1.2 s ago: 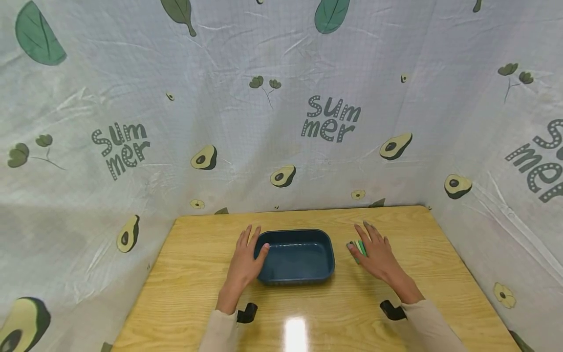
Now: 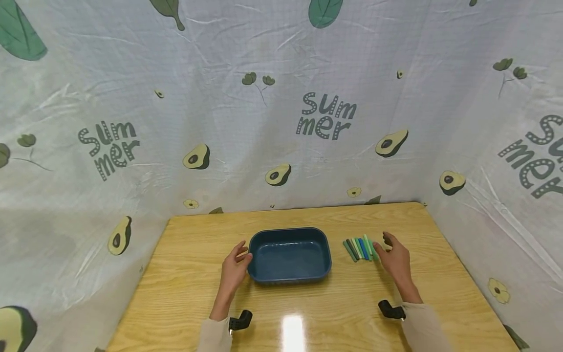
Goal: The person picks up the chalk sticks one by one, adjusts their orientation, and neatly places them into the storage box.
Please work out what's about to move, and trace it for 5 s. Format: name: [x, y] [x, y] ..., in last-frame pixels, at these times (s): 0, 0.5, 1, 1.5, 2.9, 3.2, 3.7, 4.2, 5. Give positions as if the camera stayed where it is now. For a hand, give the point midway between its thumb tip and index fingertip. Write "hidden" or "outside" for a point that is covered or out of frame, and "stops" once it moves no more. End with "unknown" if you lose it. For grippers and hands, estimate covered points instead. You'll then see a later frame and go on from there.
mint green chalk stick: [372, 249] [372, 249] [372, 249] [372, 249] [378, 251] [378, 249] [382, 248] [372, 248] [356, 238]
right hand: [376, 237] [378, 242] [377, 248] [374, 250] [378, 250] [379, 250] [381, 250] [368, 246] [354, 232]

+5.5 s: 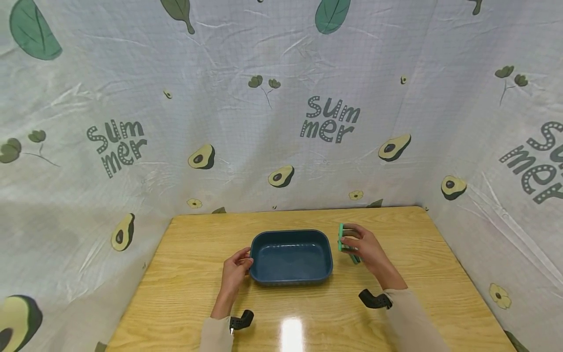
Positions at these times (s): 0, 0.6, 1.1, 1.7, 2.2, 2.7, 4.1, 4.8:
mint green chalk stick: [340, 237] [311, 242] [293, 249] [278, 256] [272, 259] [270, 264] [263, 266] [263, 266]
right hand: [338, 232] [309, 235] [290, 242] [275, 251] [268, 255] [269, 256] [310, 231] [355, 231]

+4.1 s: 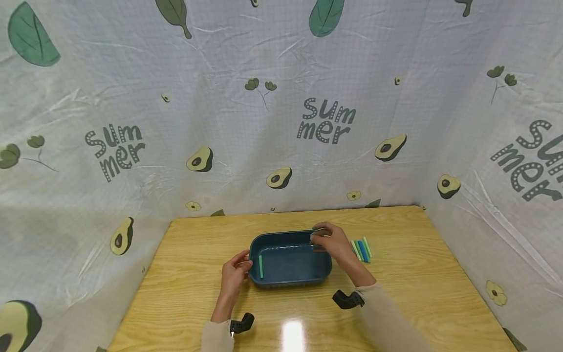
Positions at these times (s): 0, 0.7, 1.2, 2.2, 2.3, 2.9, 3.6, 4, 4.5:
right hand: [308, 231] [352, 231] [367, 238] [372, 245] [371, 246] [369, 247] [370, 246] [372, 244] [370, 239]

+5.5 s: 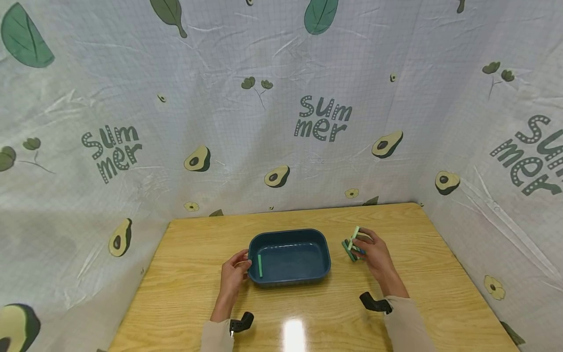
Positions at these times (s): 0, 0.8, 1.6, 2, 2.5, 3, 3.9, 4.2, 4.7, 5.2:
pale yellow-green chalk stick: [354, 238] [321, 240] [293, 247] [283, 253] [276, 257] [270, 262] [264, 266] stops
right hand: [353, 233] [321, 234] [292, 241] [281, 247] [274, 252] [268, 259] [271, 246] [282, 240] [298, 232] [325, 230]

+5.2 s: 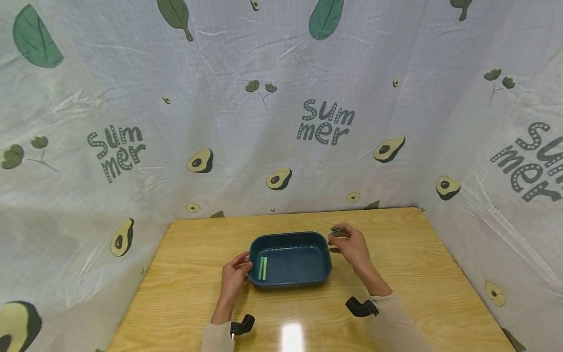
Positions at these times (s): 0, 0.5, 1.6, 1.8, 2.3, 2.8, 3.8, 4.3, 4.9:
right hand: [327, 233] [353, 237] [371, 248] [369, 250] [367, 252] [366, 253] [369, 252] [370, 250] [362, 247]

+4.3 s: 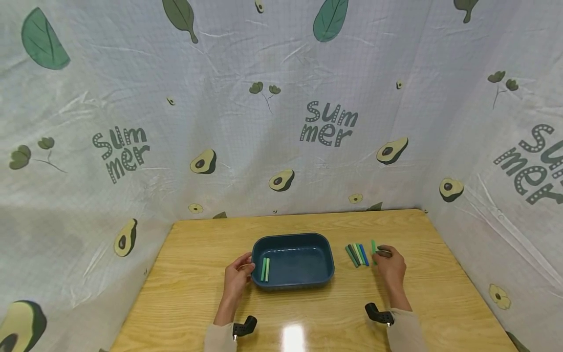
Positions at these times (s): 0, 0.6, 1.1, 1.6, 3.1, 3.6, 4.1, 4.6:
green chalk stick: [375, 250] [366, 251] [355, 246] [344, 242] [295, 251] [289, 257] [282, 263] [276, 270]
right hand: [373, 251] [364, 248] [354, 242] [343, 238] [293, 247] [287, 252] [279, 259] [278, 261]

